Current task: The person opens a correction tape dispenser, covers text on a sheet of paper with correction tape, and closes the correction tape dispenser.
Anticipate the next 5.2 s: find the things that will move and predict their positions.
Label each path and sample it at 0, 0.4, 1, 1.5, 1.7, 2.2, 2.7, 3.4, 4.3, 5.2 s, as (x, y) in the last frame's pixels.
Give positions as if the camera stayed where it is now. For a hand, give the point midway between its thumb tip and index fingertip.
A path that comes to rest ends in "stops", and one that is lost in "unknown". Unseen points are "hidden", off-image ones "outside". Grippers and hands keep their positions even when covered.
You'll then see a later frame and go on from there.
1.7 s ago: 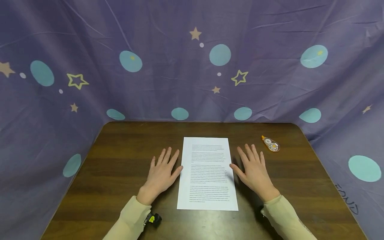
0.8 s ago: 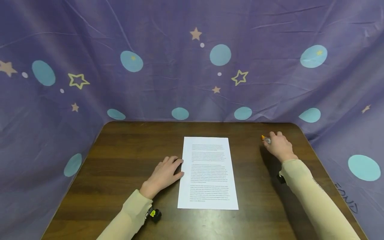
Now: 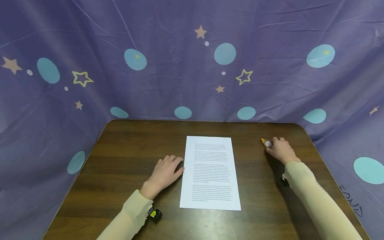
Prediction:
orange correction tape dispenser: (268, 144) (263, 146) (257, 148) (250, 148) (246, 149) (237, 151) (229, 154) (221, 158) (219, 161) (215, 162)
left hand: (179, 164) (178, 164) (177, 164) (177, 163) (177, 163) (178, 164) (183, 165) (186, 163) (193, 164) (202, 162)
right hand: (266, 147) (261, 148) (255, 151) (248, 151) (244, 151) (234, 151) (227, 155) (217, 159) (214, 163) (214, 162)

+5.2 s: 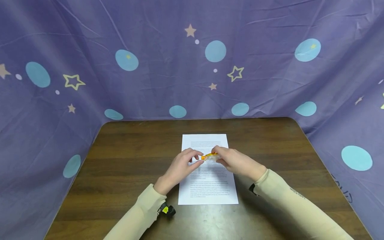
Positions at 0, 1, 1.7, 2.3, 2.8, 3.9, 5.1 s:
orange correction tape dispenser: (211, 157) (211, 158) (218, 148) (205, 139) (197, 140) (195, 141) (198, 141)
left hand: (198, 159) (202, 164) (187, 163) (185, 157) stops
right hand: (210, 158) (208, 158) (211, 150) (199, 141) (190, 142) (191, 143) (194, 143)

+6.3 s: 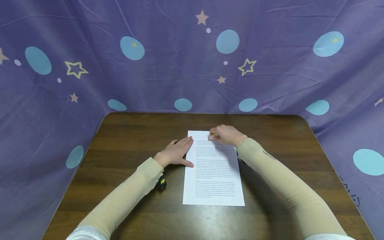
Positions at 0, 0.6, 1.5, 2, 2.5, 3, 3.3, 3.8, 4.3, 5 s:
orange correction tape dispenser: (213, 136) (222, 136) (233, 136) (229, 134) (208, 136) (203, 136) (201, 136) (200, 137) (206, 137) (211, 137)
right hand: (208, 140) (216, 139) (228, 139) (224, 137) (202, 138) (197, 139) (195, 139) (196, 138) (201, 140) (206, 140)

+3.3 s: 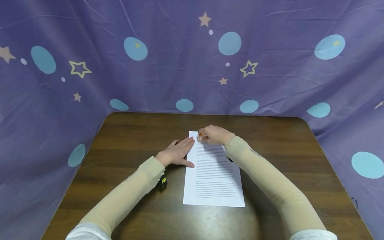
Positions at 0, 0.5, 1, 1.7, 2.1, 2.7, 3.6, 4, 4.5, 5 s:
orange correction tape dispenser: (202, 137) (201, 137) (207, 138) (211, 138) (213, 138) (214, 138) (222, 139) (227, 139) (234, 139) (234, 139)
right hand: (196, 139) (197, 139) (202, 140) (207, 141) (208, 141) (209, 140) (217, 141) (222, 141) (229, 140) (230, 141)

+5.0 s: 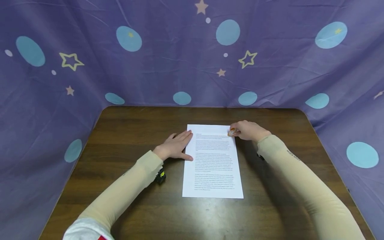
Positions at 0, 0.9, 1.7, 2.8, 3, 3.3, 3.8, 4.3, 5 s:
orange correction tape dispenser: (232, 132) (202, 131) (199, 132) (205, 132) (202, 132) (199, 132) (201, 132) (206, 133) (213, 132)
right hand: (229, 133) (197, 133) (195, 134) (200, 134) (195, 134) (194, 134) (197, 134) (202, 134) (210, 135)

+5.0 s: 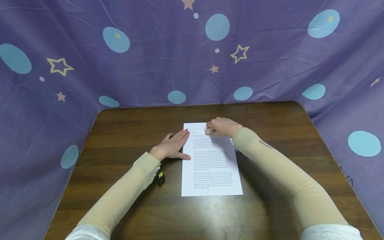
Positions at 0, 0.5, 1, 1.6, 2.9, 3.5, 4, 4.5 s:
orange correction tape dispenser: (209, 130) (211, 131) (217, 127) (217, 128) (203, 132) (202, 132) (204, 132) (209, 132)
right hand: (206, 133) (208, 134) (210, 130) (211, 130) (196, 134) (197, 135) (200, 135) (205, 136)

